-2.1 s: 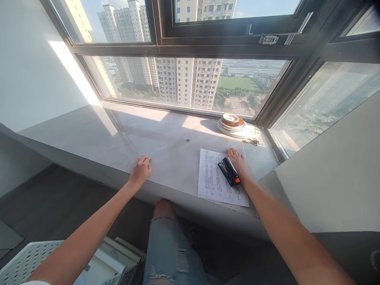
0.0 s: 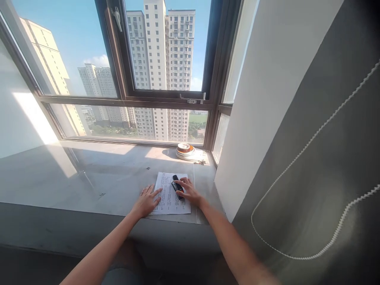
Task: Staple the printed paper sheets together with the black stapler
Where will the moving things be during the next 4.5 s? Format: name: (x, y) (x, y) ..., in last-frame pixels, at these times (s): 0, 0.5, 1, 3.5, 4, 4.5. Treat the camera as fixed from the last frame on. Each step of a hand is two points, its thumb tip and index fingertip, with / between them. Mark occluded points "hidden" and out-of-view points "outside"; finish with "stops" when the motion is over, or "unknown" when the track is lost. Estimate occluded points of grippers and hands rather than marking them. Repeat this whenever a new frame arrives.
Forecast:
black stapler: (178, 187) (190, 180) (192, 184) (177, 194) (176, 193) (180, 191)
right hand: (177, 190)/(175, 182) (191, 180)/(193, 176) (196, 186)/(195, 178) (177, 193)/(174, 188) (181, 194)/(175, 186) (188, 194)/(181, 183)

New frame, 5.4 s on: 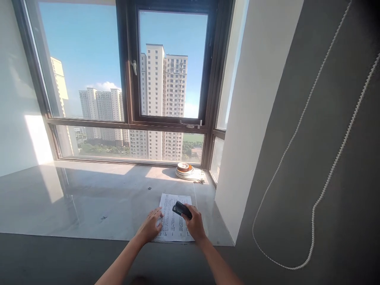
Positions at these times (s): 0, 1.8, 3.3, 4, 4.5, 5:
black stapler: (182, 210) (175, 213) (168, 209) (175, 210) (180, 211) (180, 211)
left hand: (161, 225)/(163, 219) (163, 208)/(163, 205) (158, 205)/(160, 206) (166, 210)/(167, 212) (168, 213)/(168, 217) (166, 210)/(168, 215)
right hand: (184, 213)/(184, 205) (179, 217)/(176, 210) (170, 213)/(164, 210) (172, 213)/(175, 204) (168, 218)/(165, 220) (188, 194)/(186, 196)

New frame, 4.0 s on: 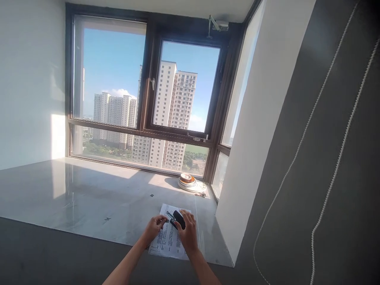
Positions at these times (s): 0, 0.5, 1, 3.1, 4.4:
right hand: (174, 221)/(177, 213) (169, 226)/(165, 228) (190, 204)/(188, 206) (204, 218)/(199, 215) (188, 216)/(186, 212)

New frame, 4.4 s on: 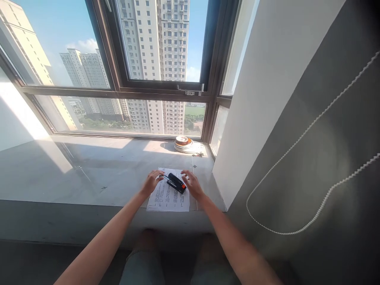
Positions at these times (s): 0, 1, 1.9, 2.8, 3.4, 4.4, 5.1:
left hand: (163, 177)/(164, 177) (169, 181)/(169, 181) (154, 183)/(155, 176) (119, 186)/(120, 179) (109, 182)/(112, 177) (115, 185)/(118, 184) (123, 192)/(119, 183)
right hand: (183, 177)/(181, 174) (179, 186)/(176, 178) (177, 186)/(176, 179) (187, 173)/(189, 167) (149, 171)/(151, 166) (164, 175)/(163, 169) (188, 176)/(187, 175)

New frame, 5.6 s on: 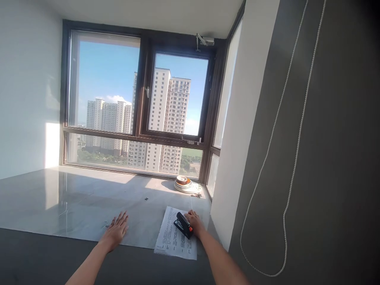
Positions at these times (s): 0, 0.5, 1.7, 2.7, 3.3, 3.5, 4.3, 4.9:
left hand: (128, 227)/(130, 217) (172, 218)/(159, 220) (165, 226)/(156, 220) (164, 229)/(156, 221) (166, 227)/(157, 221) (166, 222)/(158, 222) (166, 233)/(168, 227) (161, 230)/(163, 220)
right hand: (186, 218)/(183, 216) (195, 211)/(199, 221) (194, 218)/(201, 221) (190, 220)/(199, 222) (192, 221)/(201, 223) (191, 219)/(200, 225) (182, 233)/(182, 222) (189, 226)/(189, 219)

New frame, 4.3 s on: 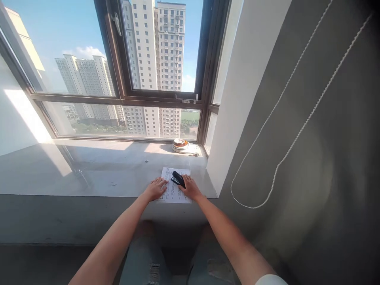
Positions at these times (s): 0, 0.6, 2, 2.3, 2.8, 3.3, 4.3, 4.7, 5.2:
black stapler: (178, 179) (183, 177) (191, 176) (187, 177) (188, 178) (187, 180) (190, 182) (186, 181) (180, 183)
printed paper sheets: (175, 186) (175, 186) (166, 176) (165, 178) (166, 183) (164, 185) (165, 188) stops
left hand: (166, 187)/(168, 183) (162, 185)/(162, 178) (154, 178)/(152, 172) (154, 178)/(152, 172) (156, 182)/(157, 175) (155, 182)/(157, 176) stops
right hand: (179, 186)/(179, 178) (186, 181)/(186, 176) (194, 179)/(194, 175) (189, 180)/(189, 176) (190, 180)/(191, 176) (190, 181)/(190, 176) (195, 182)/(192, 178) (190, 182)/(188, 178) (183, 185)/(181, 178)

